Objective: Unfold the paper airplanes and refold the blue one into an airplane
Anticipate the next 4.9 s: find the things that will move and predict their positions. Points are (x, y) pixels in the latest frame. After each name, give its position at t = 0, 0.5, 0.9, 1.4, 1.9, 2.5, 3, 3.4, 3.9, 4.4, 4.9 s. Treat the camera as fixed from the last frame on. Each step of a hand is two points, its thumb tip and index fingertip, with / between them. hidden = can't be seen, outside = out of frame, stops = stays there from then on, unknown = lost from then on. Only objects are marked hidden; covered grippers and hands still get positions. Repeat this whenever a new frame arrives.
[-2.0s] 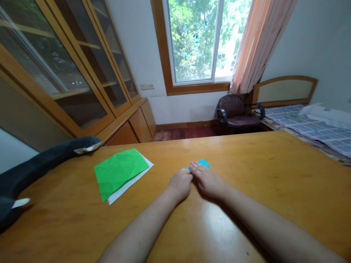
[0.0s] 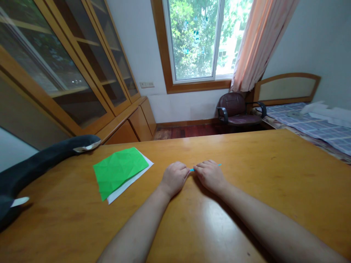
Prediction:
blue paper airplane: (192, 170) (220, 165) (193, 168) (194, 168) (194, 168) (194, 169) (193, 169) (193, 170) (194, 166) (199, 165) (202, 163)
left hand: (191, 172)/(187, 176) (191, 172)/(190, 176) (190, 170)/(188, 173) (186, 170)/(184, 173) (186, 170)/(184, 174) (185, 170)/(183, 175) (184, 171)/(183, 175) (190, 172)/(187, 175) (186, 171)/(184, 175) (189, 176)/(189, 176) (190, 180)/(194, 178)

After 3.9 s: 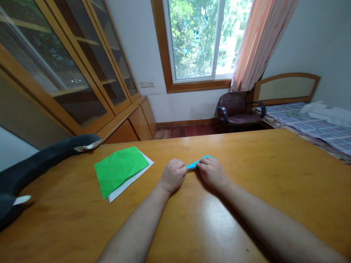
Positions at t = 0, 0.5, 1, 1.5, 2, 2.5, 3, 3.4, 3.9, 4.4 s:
blue paper airplane: (194, 165) (199, 164) (202, 162) (202, 161) (199, 163) (197, 163) (195, 163) (195, 162) (195, 157) (194, 171)
left hand: (186, 169)/(184, 174) (189, 174)/(189, 175) (191, 178)/(194, 177) (193, 175)/(194, 171) (191, 177)/(190, 168) (185, 169)/(177, 173) (183, 168)/(181, 172) (188, 169)/(187, 168) (185, 163)/(186, 164) (189, 172)/(189, 175)
right hand: (199, 167)/(197, 169) (198, 171)/(198, 174) (200, 173)/(199, 175) (195, 180)/(190, 167) (203, 175)/(206, 162) (202, 173)/(204, 161) (202, 173)/(202, 161) (202, 173)/(200, 160) (204, 167)/(199, 153) (198, 172)/(199, 175)

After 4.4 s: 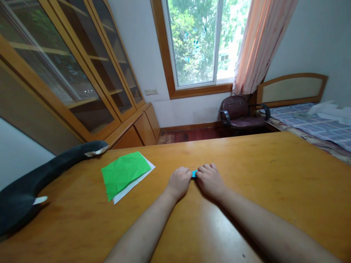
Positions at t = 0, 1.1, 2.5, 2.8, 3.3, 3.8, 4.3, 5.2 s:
left hand: (189, 176)/(189, 179) (188, 177)/(188, 181) (194, 172)/(191, 175) (193, 172)/(189, 175) (192, 177)/(192, 178) (193, 175)/(192, 177) (193, 174)/(192, 178) (186, 170)/(186, 174)
right hand: (197, 176)/(199, 179) (200, 177)/(201, 180) (201, 171)/(199, 173) (196, 175)/(197, 179) (196, 175)/(196, 178) (197, 174)/(197, 175) (197, 173)/(198, 175) (206, 165)/(205, 167)

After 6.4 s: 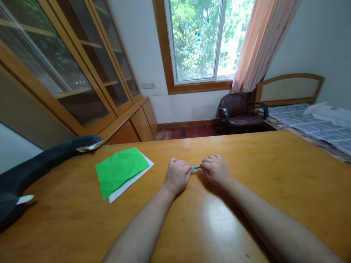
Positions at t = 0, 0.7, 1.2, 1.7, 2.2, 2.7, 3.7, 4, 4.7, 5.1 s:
blue paper airplane: (196, 168) (196, 169) (195, 169) (195, 169) (222, 165) (223, 164) (225, 165) (226, 166) (226, 165) (225, 169)
right hand: (203, 167)/(202, 171) (200, 170)/(201, 174) (200, 170)/(199, 172) (201, 169)/(201, 172) (198, 170)/(199, 174) (201, 170)/(200, 174) (200, 170)/(201, 173) (201, 170)/(200, 174) (198, 169)/(198, 171) (197, 169)/(195, 169)

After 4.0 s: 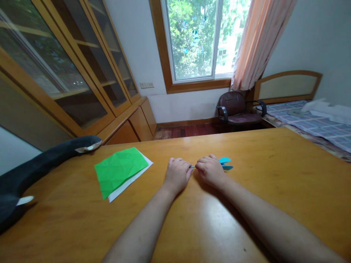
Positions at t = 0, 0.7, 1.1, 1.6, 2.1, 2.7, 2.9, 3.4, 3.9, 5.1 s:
blue paper airplane: (224, 164) (224, 163) (223, 167) (224, 171) (225, 167) (225, 166) (226, 167) (225, 165) (196, 165) (198, 169)
left hand: (193, 169)/(191, 170) (193, 168)/(192, 169) (195, 167)/(192, 166) (194, 167)/(190, 168) (196, 168)/(193, 168) (195, 167)/(193, 170) (192, 166)/(194, 167) (192, 166)/(192, 170) (186, 164)/(187, 167) (189, 170)/(190, 172)
right hand: (199, 168)/(199, 172) (197, 167)/(196, 170) (195, 167)/(193, 168) (195, 167)/(193, 169) (197, 168)/(196, 171) (197, 168)/(197, 171) (198, 166)/(198, 170) (197, 167)/(199, 171) (202, 166)/(203, 168) (207, 167)/(208, 171)

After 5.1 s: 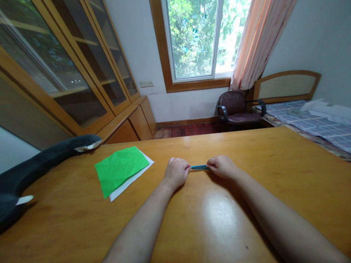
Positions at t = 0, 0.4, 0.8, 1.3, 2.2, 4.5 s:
blue paper airplane: (199, 167) (191, 150) (200, 153) (199, 157) (194, 158) (250, 136)
left hand: (190, 168)/(191, 171) (183, 159)/(184, 159) (199, 164)/(195, 164) (198, 165)/(198, 165) (199, 165)/(197, 161) (195, 164)/(190, 165)
right hand: (208, 166)/(209, 170) (207, 156)/(207, 162) (195, 164)/(197, 167) (196, 165)/(197, 166) (195, 166)/(193, 164) (253, 147)/(257, 146)

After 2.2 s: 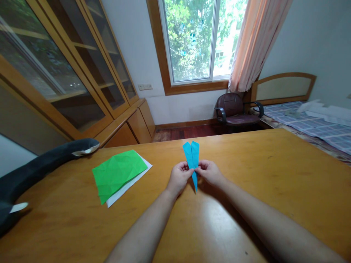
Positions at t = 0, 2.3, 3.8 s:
blue paper airplane: (192, 161) (248, 139) (296, 147)
left hand: (198, 169)/(195, 165) (193, 168)/(188, 169) (194, 169)/(190, 170)
right hand: (193, 170)/(191, 168) (251, 149)/(255, 149) (292, 160)/(289, 158)

